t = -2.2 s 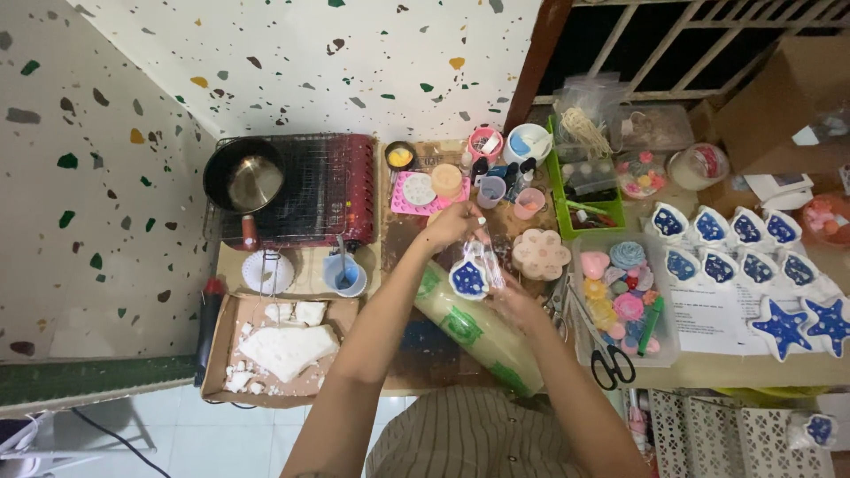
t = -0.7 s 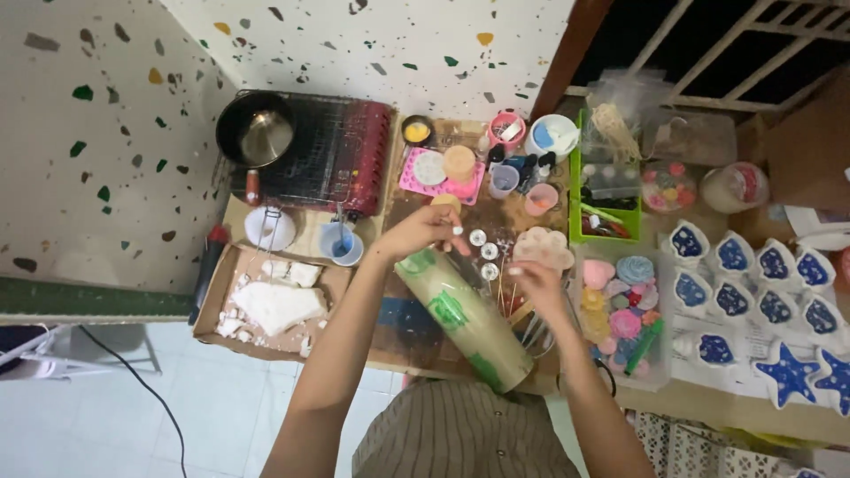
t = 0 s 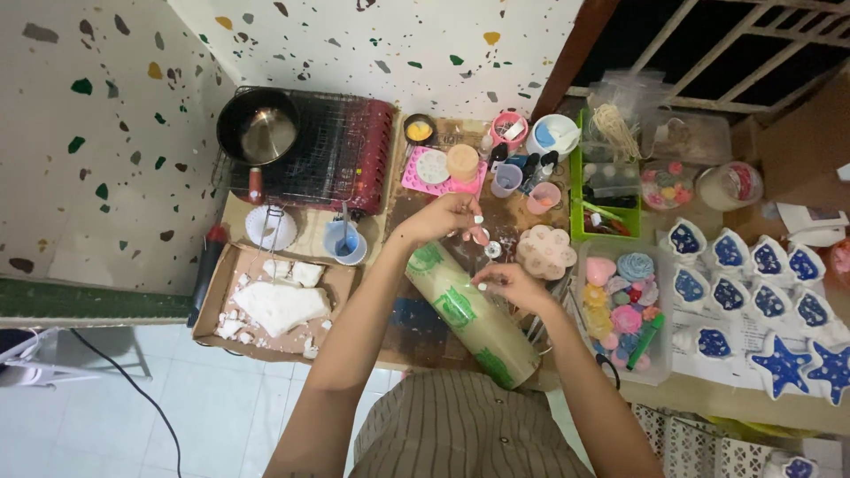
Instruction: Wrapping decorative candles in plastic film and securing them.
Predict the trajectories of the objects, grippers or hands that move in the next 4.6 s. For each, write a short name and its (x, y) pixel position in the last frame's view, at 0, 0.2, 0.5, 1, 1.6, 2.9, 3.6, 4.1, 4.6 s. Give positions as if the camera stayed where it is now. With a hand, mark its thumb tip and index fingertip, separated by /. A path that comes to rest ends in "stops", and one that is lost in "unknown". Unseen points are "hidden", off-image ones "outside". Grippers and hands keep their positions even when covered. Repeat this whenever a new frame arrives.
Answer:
white conch shell candle with blue wax: (708, 343) (708, 343) (708, 343) (708, 343) (708, 343) (708, 343) (708, 343) (711, 349) (680, 302)
right hand: (484, 291)/(474, 284) (486, 283)/(478, 281) (475, 283)/(475, 280) (482, 287)/(480, 281) (526, 313)/(540, 308) (501, 309)/(501, 296) (670, 461)/(679, 464) (678, 332)/(717, 371) (705, 314)/(673, 286)

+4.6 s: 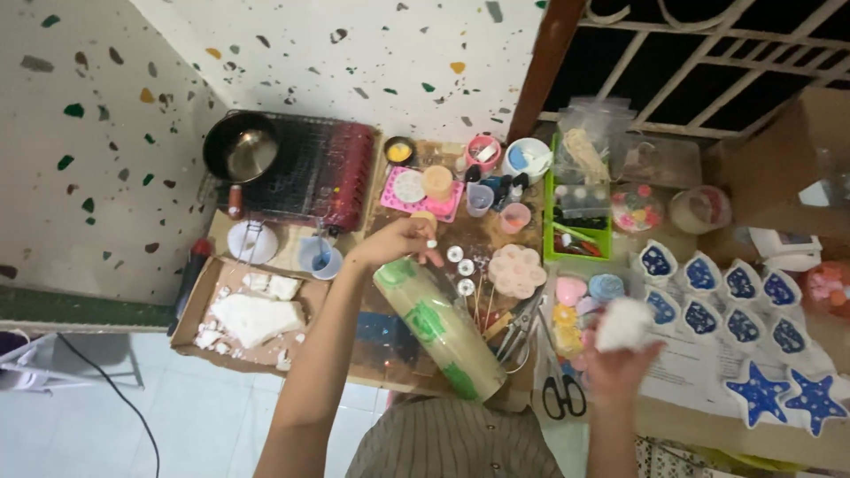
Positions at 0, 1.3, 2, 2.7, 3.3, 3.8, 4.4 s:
white conch shell candle with blue wax: (624, 325) (422, 295) (426, 303) (434, 306) (426, 300) (425, 296) (427, 303)
left hand: (430, 247)/(431, 245) (450, 249)/(454, 246) (457, 290)/(468, 290) (442, 284)/(454, 287) (447, 285)/(442, 291) (446, 279)/(438, 285) (443, 285)/(442, 290)
right hand: (658, 340)/(629, 312) (450, 295)/(441, 269) (450, 306)/(465, 274) (444, 323)/(450, 299) (462, 313)/(457, 306) (466, 331)/(461, 329) (540, 319)/(531, 322)

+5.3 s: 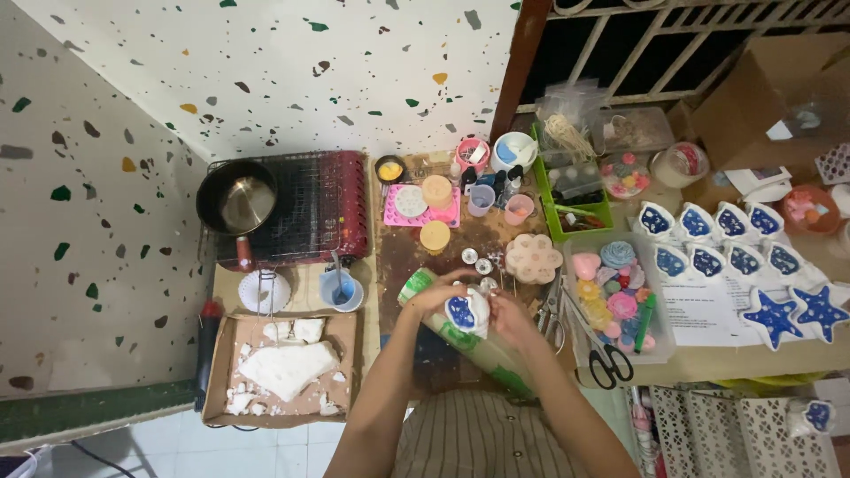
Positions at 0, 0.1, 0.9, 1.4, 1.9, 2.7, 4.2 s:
white conch shell candle with blue wax: (466, 312) (465, 312) (457, 317) (460, 316) (456, 307) (465, 291) (453, 275)
large black-handled scissors: (599, 349) (599, 349) (599, 349) (599, 349) (599, 349) (564, 355) (520, 348)
left hand: (467, 291)/(475, 278) (466, 293)/(474, 285) (460, 296)/(463, 300) (464, 297)/(467, 296) (460, 284)/(462, 290) (473, 266)/(477, 278) (453, 249)/(461, 265)
right hand: (494, 293)/(487, 288) (490, 294)/(482, 289) (476, 294)/(474, 291) (473, 293)/(471, 292) (493, 304)/(493, 300) (574, 377)/(588, 347) (529, 369)/(540, 347)

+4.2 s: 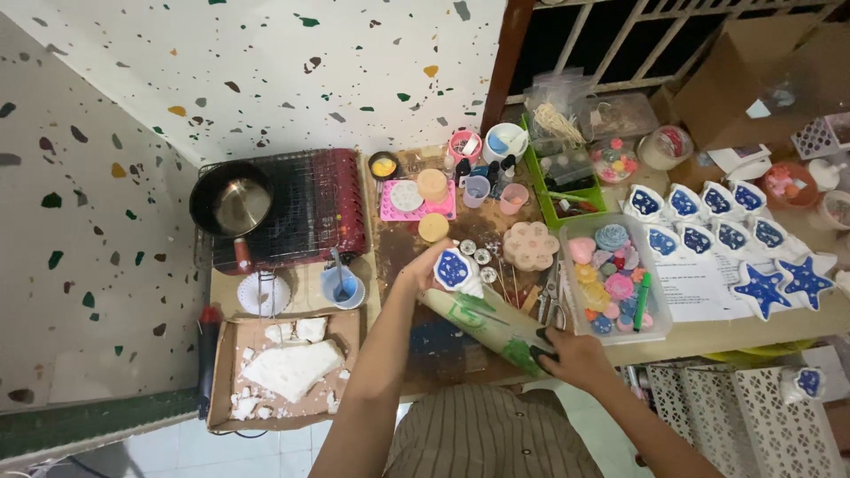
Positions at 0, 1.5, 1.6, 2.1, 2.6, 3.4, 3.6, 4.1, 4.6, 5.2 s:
white conch shell candle with blue wax: (456, 271) (555, 238) (559, 235) (581, 235) (577, 243) (585, 293) (591, 305) (584, 280) (601, 273) (591, 257)
large black-handled scissors: (526, 339) (596, 321) (597, 319) hidden hidden (707, 333) stops
left hand: (454, 245)/(463, 261) (517, 209)/(567, 219) (525, 210)/(572, 219) (543, 209)/(586, 210) (532, 218)/(576, 210) (537, 239)/(600, 262) (553, 252)/(622, 293) (547, 237)/(616, 264) (553, 233)/(614, 240) (531, 228)/(582, 227)
right hand: (536, 359)/(546, 336) (592, 342)/(611, 337) (595, 341)/(612, 338) (608, 286)/(591, 286) (591, 291)/(590, 293) (617, 307)/(625, 286) (616, 309)/(625, 287) (667, 295)/(685, 262) (645, 297)/(657, 298) (627, 302)/(618, 275)

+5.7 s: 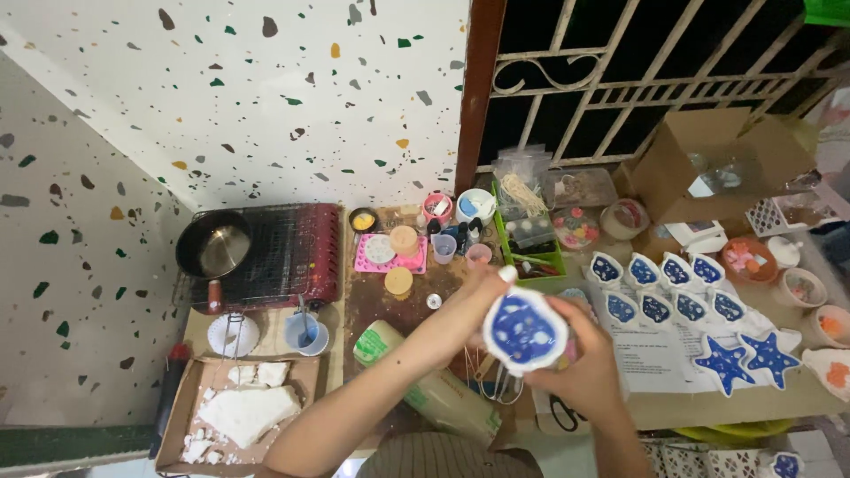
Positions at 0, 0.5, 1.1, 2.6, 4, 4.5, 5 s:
white conch shell candle with blue wax: (526, 331) (528, 320) (504, 340) (508, 383) (493, 415) (493, 418) (506, 438)
left hand: (503, 284)/(512, 292) (513, 354)/(502, 283) (500, 388)/(497, 294) (500, 426)/(512, 350) (479, 462)/(502, 384) (479, 461)/(505, 389) (484, 472)/(513, 395)
right hand: (516, 371)/(536, 303) (494, 342)/(539, 294) (530, 377)/(535, 343) (507, 353)/(518, 344) (540, 440)/(546, 415) (534, 427)/(544, 414) (507, 386)/(516, 381)

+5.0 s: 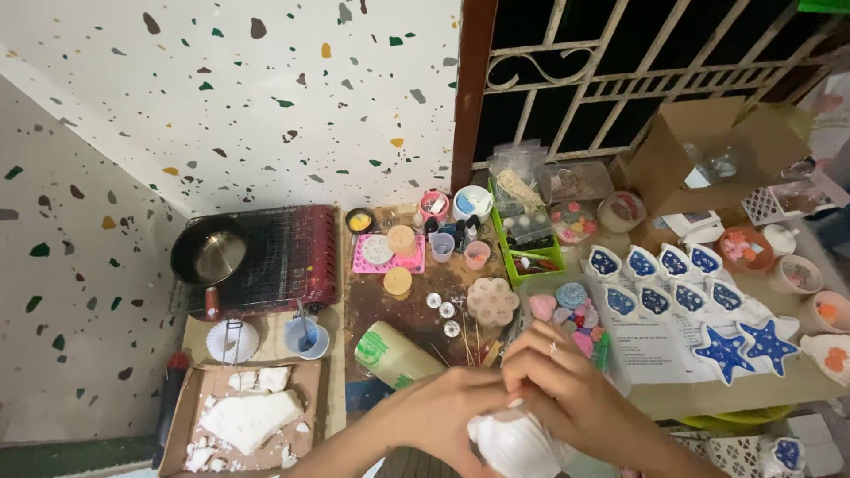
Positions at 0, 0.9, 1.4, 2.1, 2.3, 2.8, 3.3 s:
white conch shell candle with blue wax: (515, 442) (535, 431) (537, 336) (528, 334) (524, 331) (504, 336) (521, 343)
left hand: (493, 476)/(521, 398) outside/(547, 413) (545, 386)/(499, 294) (525, 394)/(519, 370) (509, 387)/(508, 366) (475, 353)/(479, 346) (487, 367)/(489, 319)
right hand: (515, 389)/(524, 384) (525, 372)/(488, 330) (545, 362)/(527, 308) (516, 336)/(502, 288) (518, 339)/(502, 287) (529, 362)/(508, 297) (503, 372)/(559, 324)

